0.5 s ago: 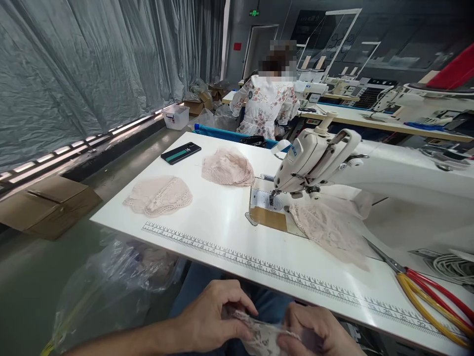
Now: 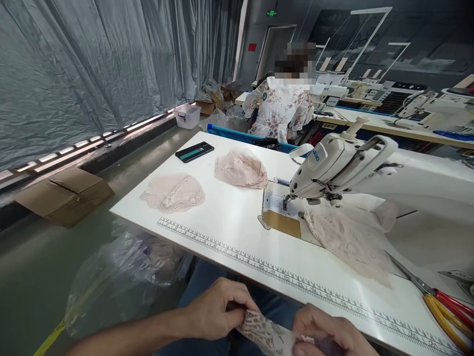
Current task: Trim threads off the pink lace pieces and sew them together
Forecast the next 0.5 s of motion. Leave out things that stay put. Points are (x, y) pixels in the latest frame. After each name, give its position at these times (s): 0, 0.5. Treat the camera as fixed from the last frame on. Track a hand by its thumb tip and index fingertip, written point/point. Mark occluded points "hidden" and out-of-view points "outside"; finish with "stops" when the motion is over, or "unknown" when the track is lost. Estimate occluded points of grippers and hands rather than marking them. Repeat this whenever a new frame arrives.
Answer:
left hand: (238, 317)/(264, 323) (261, 314)/(257, 312)

